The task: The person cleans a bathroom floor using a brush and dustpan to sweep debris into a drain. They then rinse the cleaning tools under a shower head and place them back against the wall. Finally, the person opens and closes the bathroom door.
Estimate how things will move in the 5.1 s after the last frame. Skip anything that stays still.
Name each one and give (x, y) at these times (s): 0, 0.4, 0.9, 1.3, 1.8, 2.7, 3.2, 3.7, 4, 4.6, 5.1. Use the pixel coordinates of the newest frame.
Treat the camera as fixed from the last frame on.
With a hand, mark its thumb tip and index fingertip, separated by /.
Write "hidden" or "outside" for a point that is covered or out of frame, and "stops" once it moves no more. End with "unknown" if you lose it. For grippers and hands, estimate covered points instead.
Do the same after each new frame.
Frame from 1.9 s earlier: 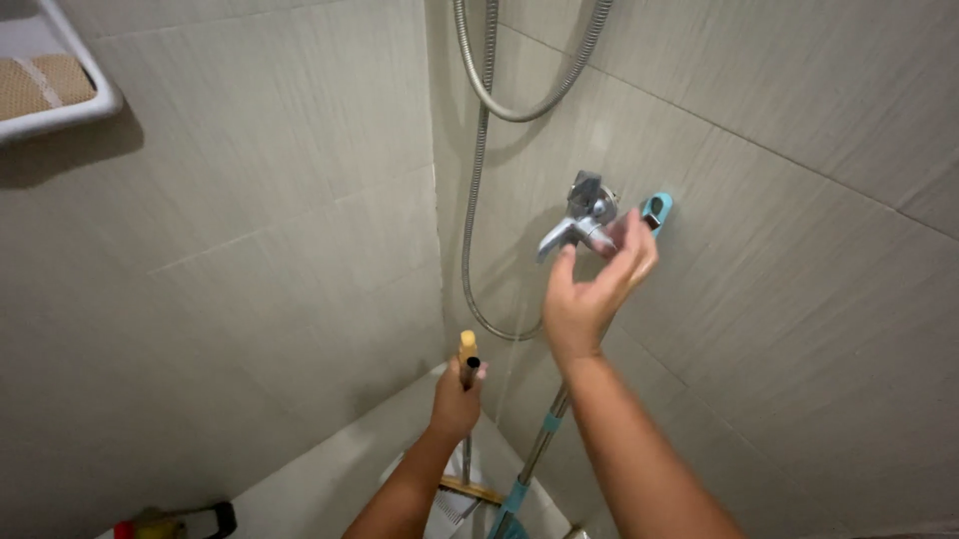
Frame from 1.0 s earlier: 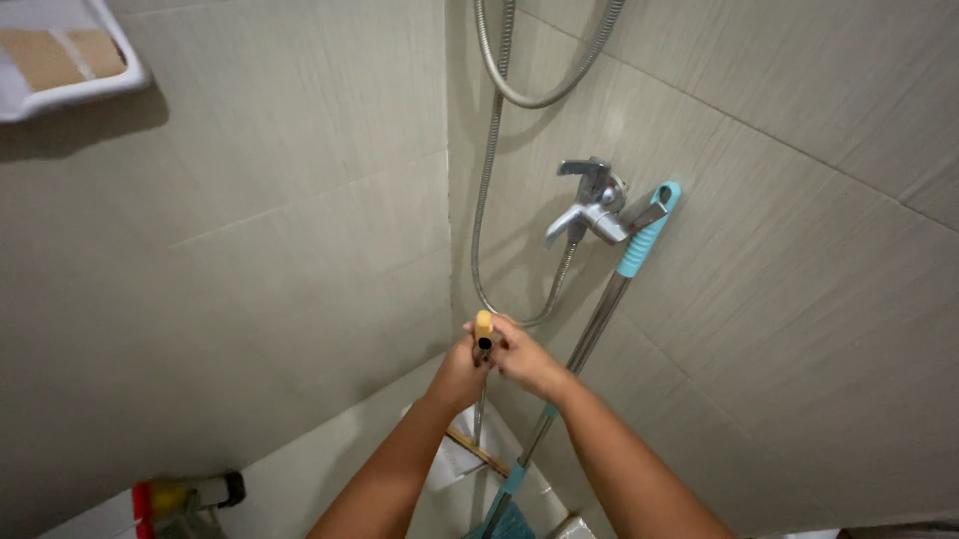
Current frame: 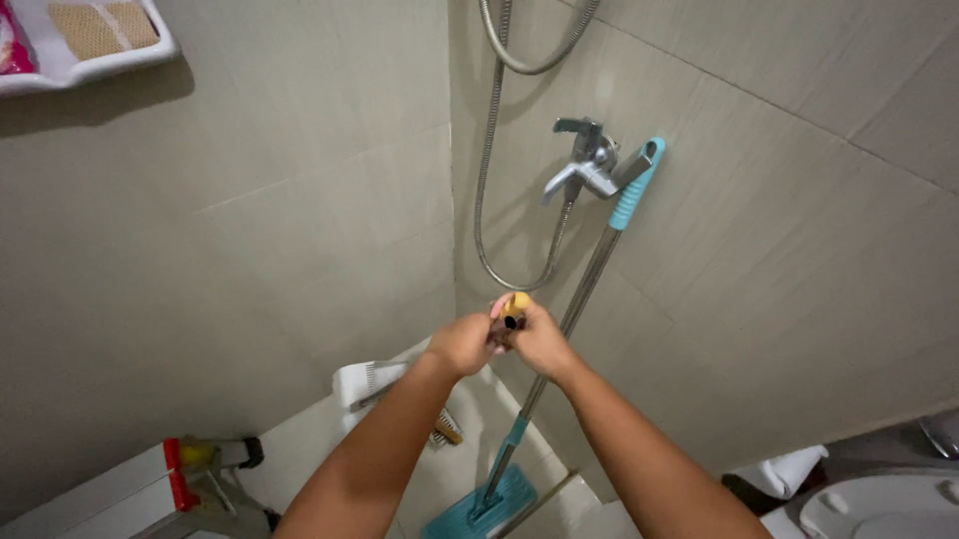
yellow-handled broom and white dustpan set: (447, 374) (415, 383) (395, 416) (369, 446) outside outside outside outside outside outside outside
left hand: (498, 348)/(498, 340) (453, 340)/(456, 329) (399, 360)/(406, 338) (394, 390)/(394, 362) (395, 456)/(390, 418) outside/(355, 496) outside/(344, 491) (384, 516)/(399, 513) outside/(449, 527) outside outside
right hand: (495, 329)/(494, 313) (446, 327)/(443, 314) (399, 365)/(387, 337) (370, 389)/(366, 357) (357, 478)/(358, 445) outside/(363, 519) outside/(322, 493) outside outside outside outside

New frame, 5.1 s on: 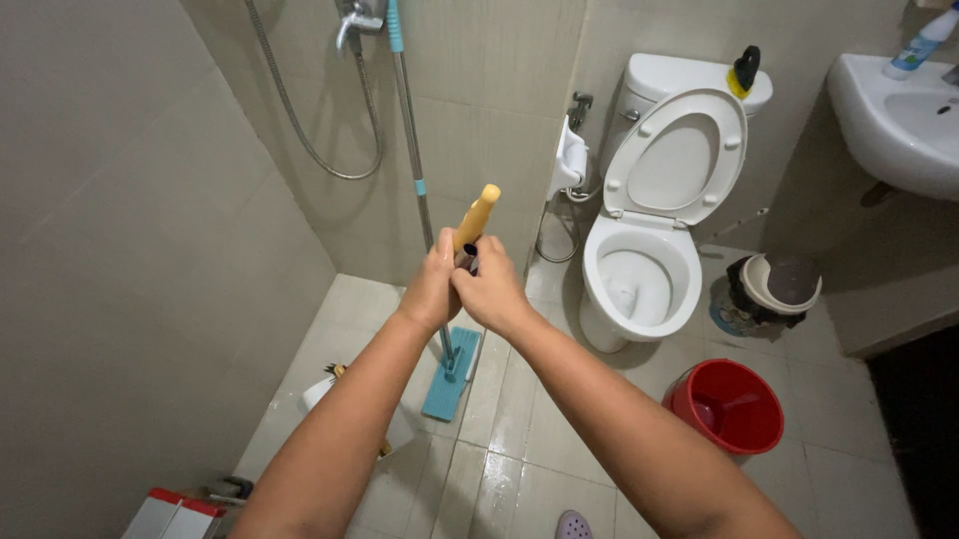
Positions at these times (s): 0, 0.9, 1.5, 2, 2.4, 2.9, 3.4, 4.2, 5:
yellow-handled broom and white dustpan set: (412, 329) (515, 351) (716, 442) (934, 534) outside outside outside outside outside
left hand: (445, 229)/(473, 251) (554, 229)/(537, 214) (882, 356)/(862, 324) outside outside outside outside outside outside
right hand: (458, 268)/(465, 245) (491, 303)/(498, 264) (738, 371)/(761, 351) outside outside outside outside outside outside

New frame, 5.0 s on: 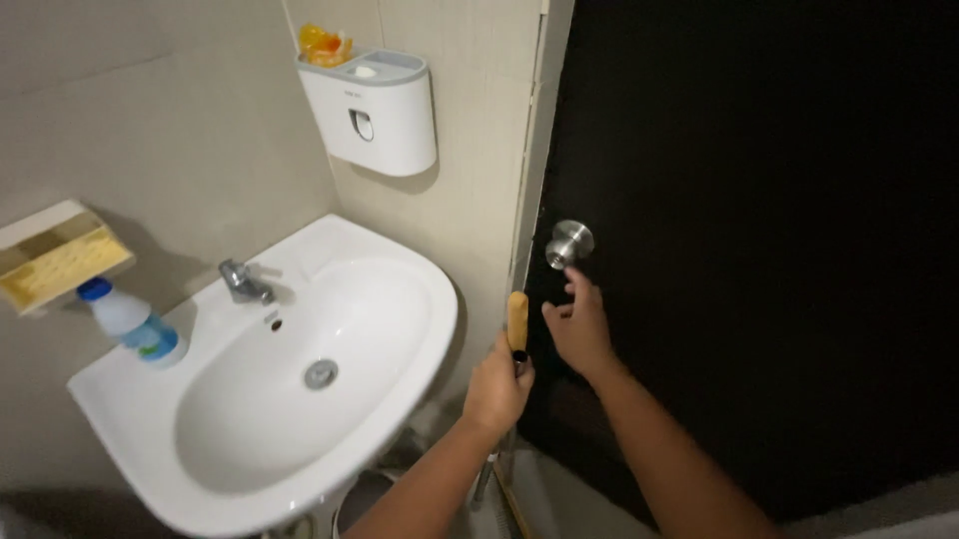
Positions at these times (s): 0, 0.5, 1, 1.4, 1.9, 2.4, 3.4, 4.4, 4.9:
yellow-handled broom and white dustpan set: (503, 434) (484, 362) (484, 363) (479, 370) (476, 402) (488, 445) outside outside outside
black door with silver knob: (749, 255) (744, 238) (733, 244) (738, 247) (742, 252) (736, 263) (752, 335) (816, 463) (828, 488)
left hand: (528, 367)/(512, 344) (500, 335)/(490, 308) (497, 330)/(484, 310) (490, 330)/(479, 312) (494, 349)/(486, 332) (500, 382)/(482, 357) (482, 508)/(458, 487) outside outside
right hand: (549, 307)/(567, 270) (540, 254)/(561, 233) (545, 256)/(545, 241) (543, 279)/(540, 260) (530, 331)/(521, 304) (531, 353)/(514, 315) (568, 475)/(536, 420) outside outside

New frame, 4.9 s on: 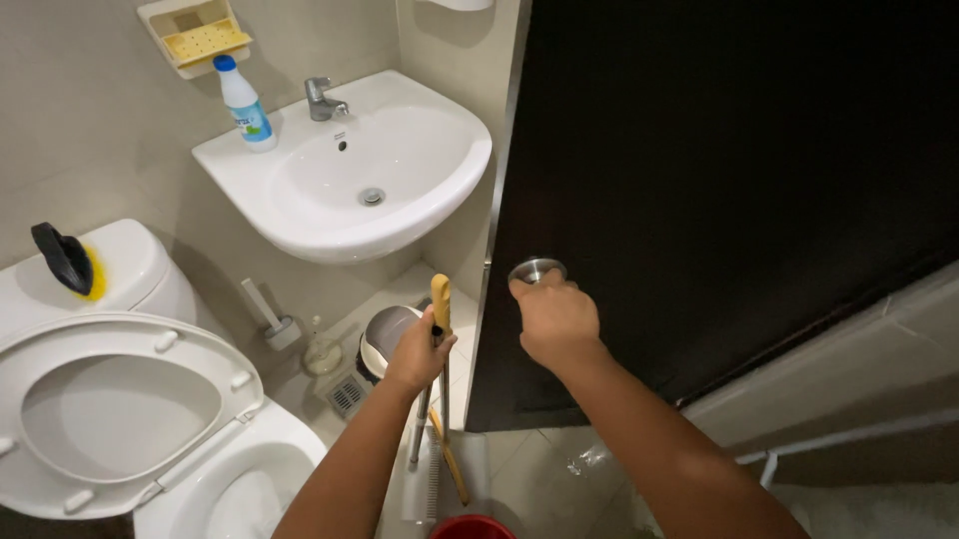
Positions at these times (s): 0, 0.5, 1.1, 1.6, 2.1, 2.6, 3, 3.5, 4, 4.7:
yellow-handled broom and white dustpan set: (435, 409) (381, 444) (383, 445) (442, 405) (455, 326) (457, 242) (477, 229) (506, 171) (506, 194) (501, 198)
black door with silver knob: (697, 187) (673, 232) (702, 227) (711, 191) (688, 136) (644, 84) (656, 64) (671, 45) (642, 104) (652, 102)
left hand: (454, 338)/(440, 309) (410, 373)/(399, 346) (424, 380)/(417, 343) (476, 345)/(475, 314) (484, 262)/(484, 250) (492, 195)/(494, 178) (501, 195)/(506, 179) (509, 180)/(510, 178) (514, 178)/(515, 173) (522, 137)/(532, 140)
right hand: (539, 323)/(518, 283) (517, 351)/(494, 312) (529, 405)/(502, 356) (535, 398)/(506, 352) (525, 306)/(510, 264) (504, 217)/(505, 182) (514, 180)/(517, 148) (517, 161)/(529, 140) (524, 139)/(541, 125) (521, 142)/(539, 127)

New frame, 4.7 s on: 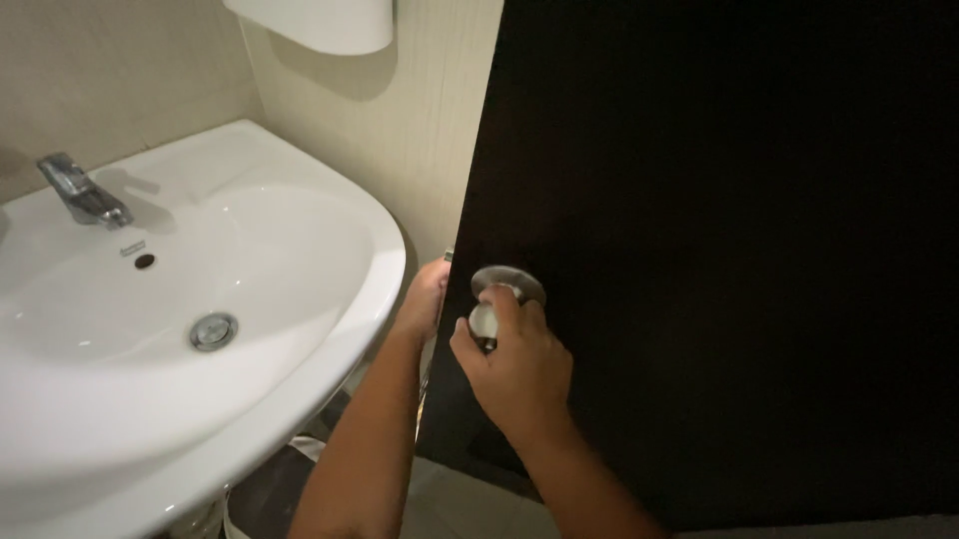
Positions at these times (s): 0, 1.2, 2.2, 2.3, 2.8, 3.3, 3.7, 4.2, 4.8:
yellow-handled broom and white dustpan set: (430, 367) (352, 432) (407, 412) (404, 413) (406, 421) hidden hidden hidden hidden
black door with silver knob: (704, 269) (689, 267) (679, 270) (674, 273) (672, 263) (682, 262) (681, 265) (707, 284) (684, 255)
left hand: (454, 262)/(472, 265) (445, 287)/(465, 283) (434, 314)/(431, 324) (433, 309)/(434, 323) (438, 318)/(438, 326) (428, 307)/(446, 299) (432, 320)/(452, 313) (429, 333)/(408, 313) (461, 383)/(423, 321)
right hand: (462, 324)/(491, 292) (477, 276)/(501, 257) (455, 343)/(479, 321) (454, 352)/(478, 330) (449, 375)/(470, 354) (465, 326)/(490, 306) (463, 309)/(494, 286) (465, 347)/(511, 286) (505, 420)/(550, 341)

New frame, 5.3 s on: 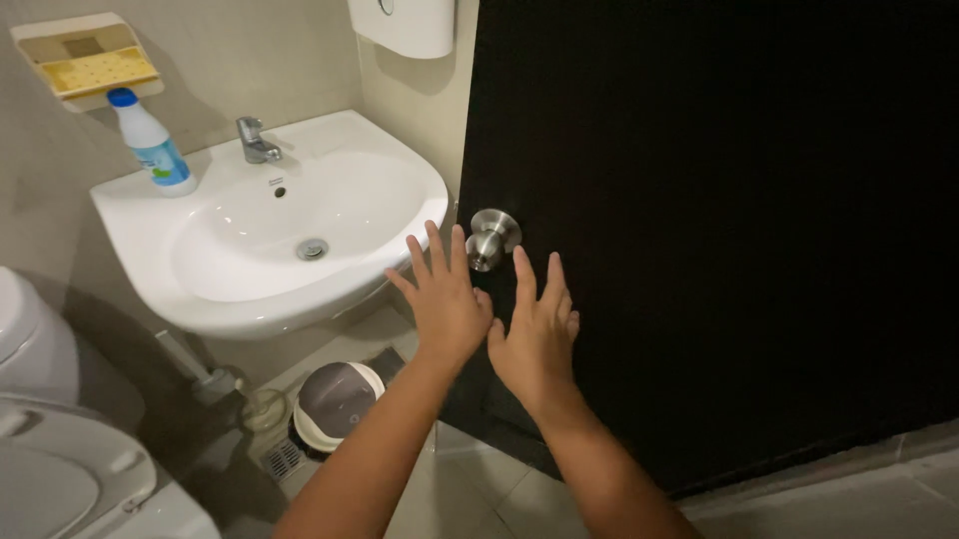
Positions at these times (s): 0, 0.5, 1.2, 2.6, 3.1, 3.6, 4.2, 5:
left hand: (477, 297)/(453, 229) (444, 336)/(425, 264) outside unknown
right hand: (496, 323)/(524, 251) (479, 367)/(495, 282) outside unknown

